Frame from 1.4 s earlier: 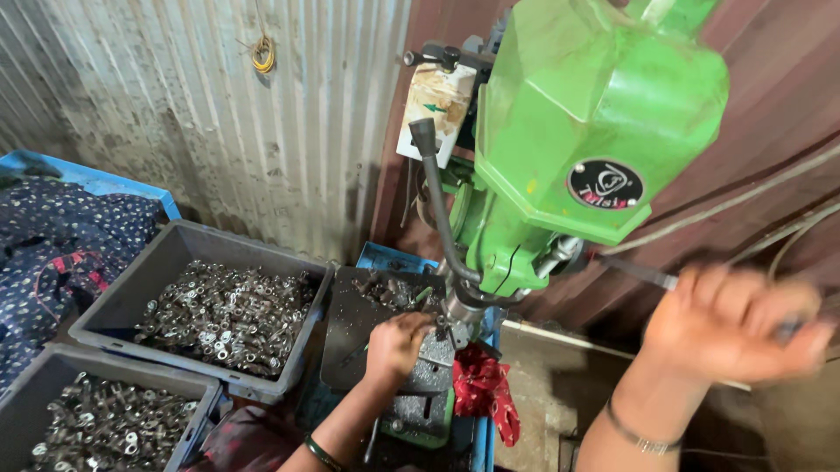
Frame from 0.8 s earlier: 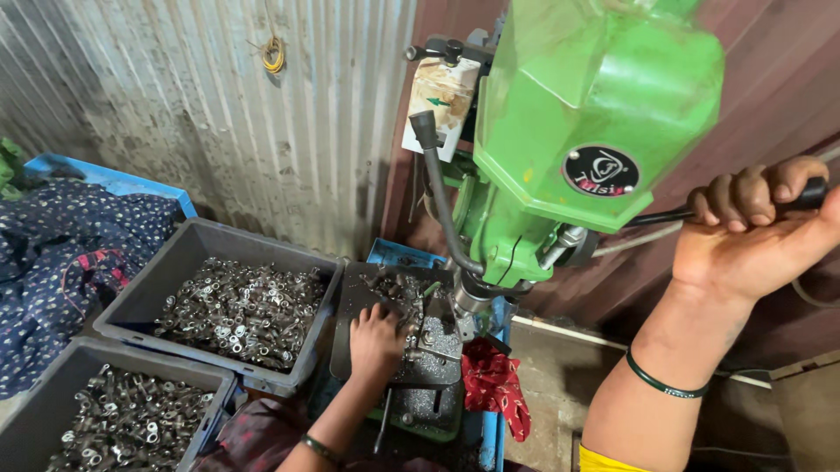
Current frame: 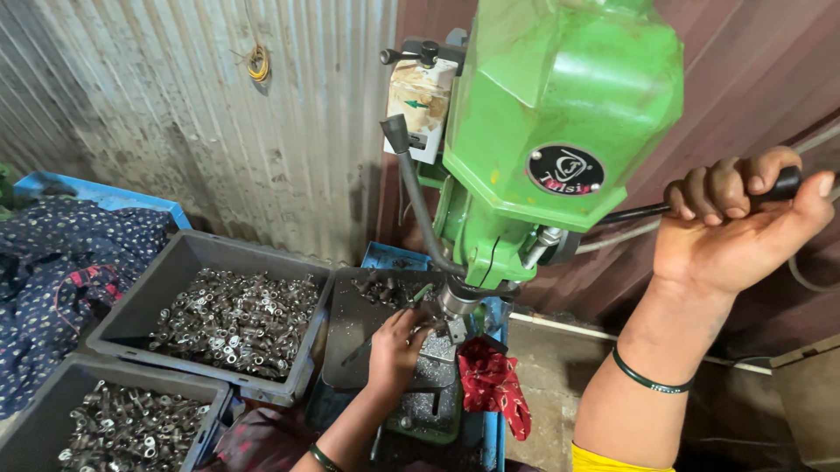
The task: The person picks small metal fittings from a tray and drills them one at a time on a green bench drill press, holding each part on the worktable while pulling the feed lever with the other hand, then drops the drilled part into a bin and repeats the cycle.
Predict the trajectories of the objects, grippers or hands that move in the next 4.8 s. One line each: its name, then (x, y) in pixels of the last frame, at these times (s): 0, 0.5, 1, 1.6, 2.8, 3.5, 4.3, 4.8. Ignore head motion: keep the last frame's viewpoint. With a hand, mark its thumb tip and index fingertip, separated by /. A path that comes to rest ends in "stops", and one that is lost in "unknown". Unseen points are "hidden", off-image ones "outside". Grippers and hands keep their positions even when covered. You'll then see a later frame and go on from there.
black drill press feed lever: (663, 208) (663, 209) (626, 311) (639, 301) (660, 206) (626, 311) (665, 230) (663, 228)
left hand: (429, 329)/(425, 314) (428, 327)/(421, 318) (431, 321)/(416, 309) (414, 322)/(410, 298) (427, 332)/(422, 318) (425, 324)/(422, 318) (377, 353)/(377, 343) (412, 350)/(403, 330)
right hand: (827, 191)/(747, 213) (837, 189)/(750, 212) (722, 411)/(680, 394) (768, 385)/(708, 360) (827, 187)/(740, 209) (718, 397)/(678, 385) (822, 233)/(761, 233) outside/(759, 244)

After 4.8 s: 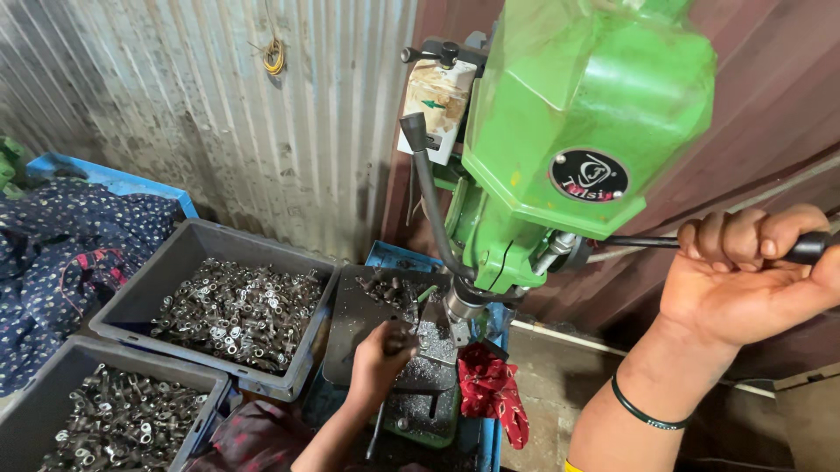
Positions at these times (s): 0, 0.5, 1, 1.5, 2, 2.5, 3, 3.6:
black drill press feed lever: (676, 243) (674, 242) (674, 241) (631, 325) (640, 318) (677, 237) (666, 265) (634, 320)
small metal fitting: (399, 344) (428, 330) (432, 327) (433, 326) (416, 334) hidden hidden hidden
small metal fitting: hidden hidden hidden hidden hidden (417, 327) (433, 318) (434, 325)
left hand: (414, 351)/(406, 331) (438, 336)/(424, 324) (444, 331)/(430, 318) (440, 330)/(425, 316) (426, 334)/(431, 315) (420, 328)/(418, 315) (433, 330)/(433, 314) (432, 331)/(431, 306)
right hand: outside/(775, 264) outside/(756, 270) outside/(774, 260) (722, 425)/(677, 403) (761, 425)/(700, 391) outside/(780, 249) outside/(757, 308) (731, 416)/(687, 395)

